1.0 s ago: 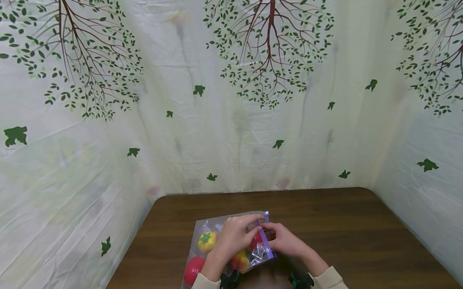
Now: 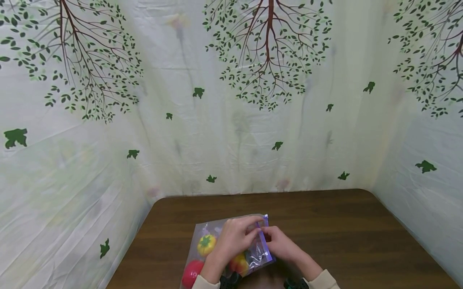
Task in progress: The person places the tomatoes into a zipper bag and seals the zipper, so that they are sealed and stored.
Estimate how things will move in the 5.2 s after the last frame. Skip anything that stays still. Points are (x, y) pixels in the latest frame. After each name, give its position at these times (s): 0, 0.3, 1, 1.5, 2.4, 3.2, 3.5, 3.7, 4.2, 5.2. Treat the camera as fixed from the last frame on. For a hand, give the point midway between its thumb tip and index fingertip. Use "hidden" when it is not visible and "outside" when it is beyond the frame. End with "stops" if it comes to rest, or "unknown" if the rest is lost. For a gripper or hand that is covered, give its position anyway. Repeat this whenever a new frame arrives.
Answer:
clear zipper bag with purple seal: (226, 250) (226, 250) (227, 249) (228, 248) (232, 250) (237, 252) (238, 254) (239, 254) stops
left hand: (256, 224) (256, 224) (257, 225) (258, 225) (263, 230) (272, 240) (276, 247) (278, 250) (279, 254) (285, 286)
right hand: (247, 240) (247, 246) (257, 229) (265, 223) (265, 217) (270, 218) stops

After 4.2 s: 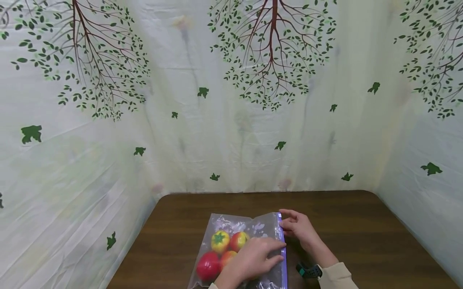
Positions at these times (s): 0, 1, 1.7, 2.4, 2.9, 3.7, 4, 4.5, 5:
clear zipper bag with purple seal: (241, 250) (242, 253) (246, 249) (245, 245) (245, 242) stops
red and yellow tomato: (239, 242) (242, 243) (246, 240) (245, 236) (246, 232) (248, 230) stops
left hand: (278, 252) (283, 283) outside (272, 282) (272, 283) outside (274, 287) (280, 265) (279, 220)
right hand: (273, 216) (273, 216) (277, 215) (278, 214) (280, 214) stops

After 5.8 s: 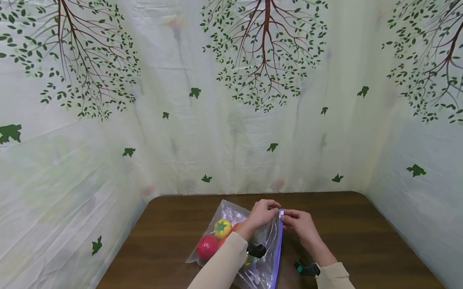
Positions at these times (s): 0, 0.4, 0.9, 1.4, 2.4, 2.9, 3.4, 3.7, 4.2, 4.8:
left hand: (272, 208) (272, 210) (273, 210) (271, 210) (264, 209) (267, 209) (264, 210) (261, 210) (257, 209) (253, 206)
right hand: (274, 213) (275, 214) (275, 212) (273, 213) (266, 219) (267, 218) (264, 220) (262, 220) (261, 223) (259, 224)

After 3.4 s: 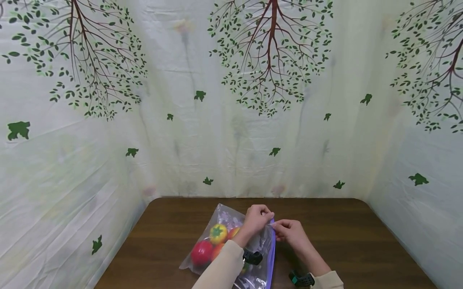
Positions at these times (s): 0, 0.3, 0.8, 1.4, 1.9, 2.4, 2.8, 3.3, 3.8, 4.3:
left hand: (265, 215) (262, 214) (258, 213) (254, 210) (251, 208) (248, 206) (246, 205) (242, 204) (239, 203) (238, 202)
right hand: (265, 224) (263, 225) (262, 227) (260, 228) (259, 230) (257, 232) (256, 234) (256, 238) (257, 241) (258, 246)

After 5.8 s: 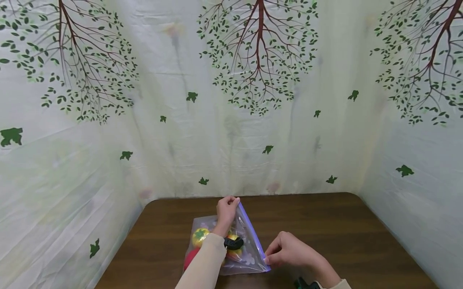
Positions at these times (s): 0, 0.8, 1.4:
clear zipper bag with purple seal: (224, 244) (225, 244) (240, 243)
left hand: (232, 200) (235, 198) (250, 196)
right hand: (258, 260) (261, 264) (278, 267)

